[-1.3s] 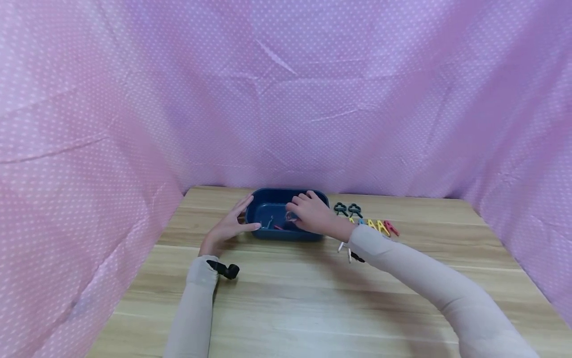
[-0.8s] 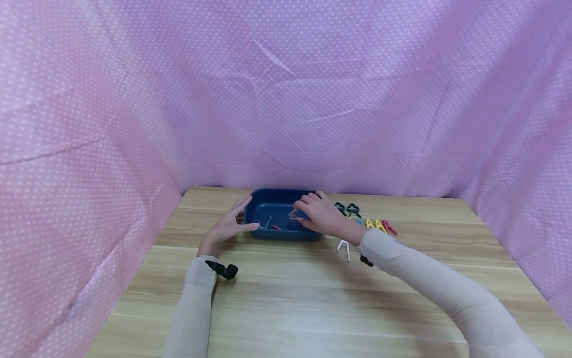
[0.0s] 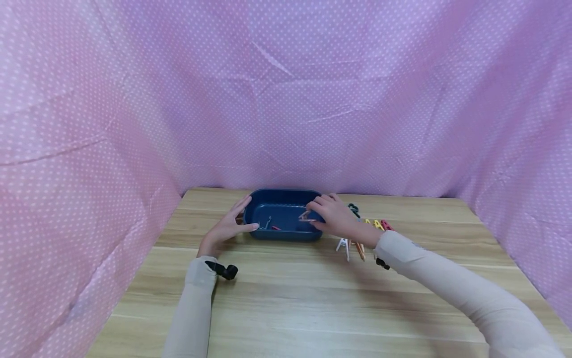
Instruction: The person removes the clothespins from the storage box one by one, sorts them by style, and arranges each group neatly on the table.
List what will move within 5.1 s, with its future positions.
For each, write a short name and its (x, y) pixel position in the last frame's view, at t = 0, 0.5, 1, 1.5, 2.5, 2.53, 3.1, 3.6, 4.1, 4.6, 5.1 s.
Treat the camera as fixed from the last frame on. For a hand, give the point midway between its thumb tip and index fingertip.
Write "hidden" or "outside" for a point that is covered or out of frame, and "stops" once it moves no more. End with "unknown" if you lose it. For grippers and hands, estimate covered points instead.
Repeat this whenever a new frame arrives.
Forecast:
pale pink clothespin: (306, 217) (321, 216) (332, 216) (353, 217) (384, 230) (386, 232) (392, 238) (392, 241) (390, 242) stops
right hand: (307, 218) (324, 218) (338, 218) (357, 217) (392, 232) (393, 232) (401, 241) (404, 251) (400, 254) stops

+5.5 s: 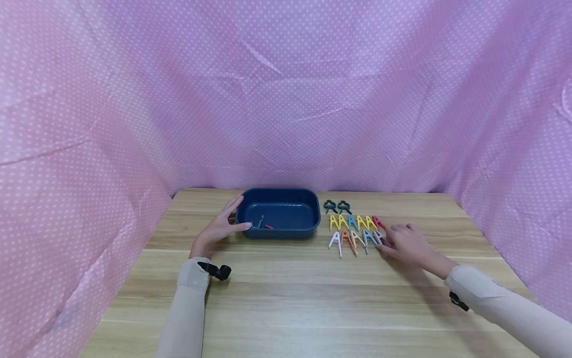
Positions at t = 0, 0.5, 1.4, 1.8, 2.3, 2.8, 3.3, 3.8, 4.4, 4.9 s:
right hand: (386, 248) (384, 249) (383, 243) (374, 237) (351, 229) (324, 226) (304, 216) (284, 211) (264, 212) (258, 216)

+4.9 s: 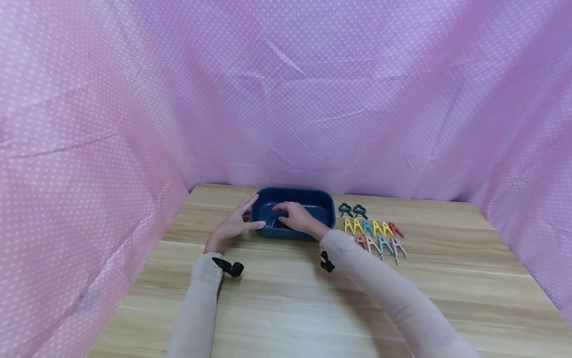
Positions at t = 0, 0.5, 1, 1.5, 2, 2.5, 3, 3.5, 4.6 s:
dark teal clothespin: (273, 223) (273, 223) (274, 224) (274, 224) (275, 224) (276, 221) (280, 218) (283, 217) (292, 213)
right hand: (273, 216) (272, 217) (276, 220) (282, 222) (283, 224) (288, 223) (292, 220) (295, 219) (305, 218)

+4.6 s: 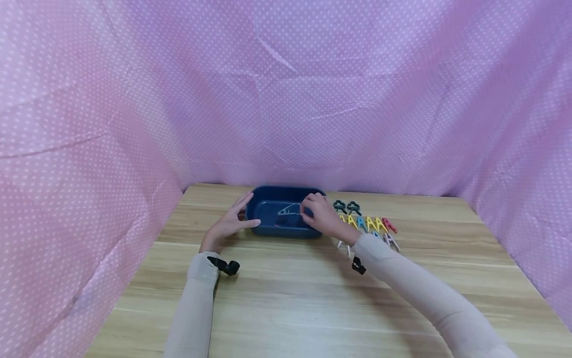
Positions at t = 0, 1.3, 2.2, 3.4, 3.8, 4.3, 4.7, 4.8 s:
dark teal clothespin: (287, 211) (362, 211) (396, 224) (403, 238) stops
right hand: (299, 215) (380, 218) (413, 233) (415, 254) (409, 257) (405, 258) stops

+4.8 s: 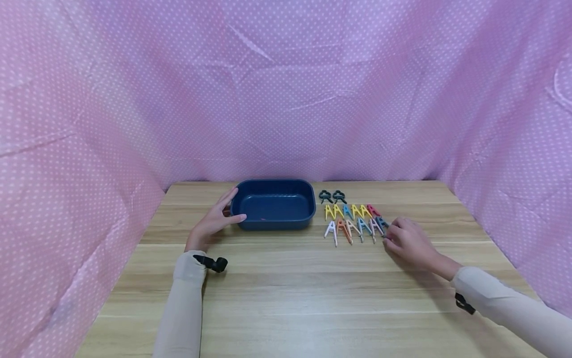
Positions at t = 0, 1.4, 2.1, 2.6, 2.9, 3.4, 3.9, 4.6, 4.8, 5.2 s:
red clothespin: (263, 220) (263, 220) (263, 220) (263, 220) (263, 220) (263, 220) (257, 217) (267, 217) (272, 215) (277, 211)
right hand: (387, 243) (368, 224) (307, 207) (268, 210) (255, 214) (251, 221) (249, 222) (262, 223) (267, 217) (274, 209)

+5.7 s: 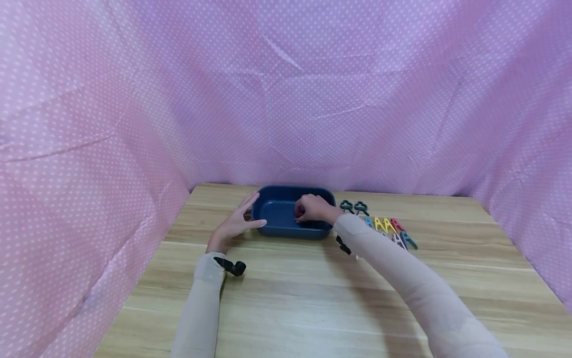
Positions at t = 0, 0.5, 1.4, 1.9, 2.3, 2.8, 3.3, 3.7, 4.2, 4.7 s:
red clothespin: (297, 215) (294, 212) (303, 208) (309, 203) (326, 199) (363, 197) (398, 203) (414, 215) (416, 221) (417, 224)
right hand: (295, 220) (292, 216) (301, 209) (310, 205) (328, 201) (366, 199) (402, 205) (416, 218) (419, 224) (424, 230)

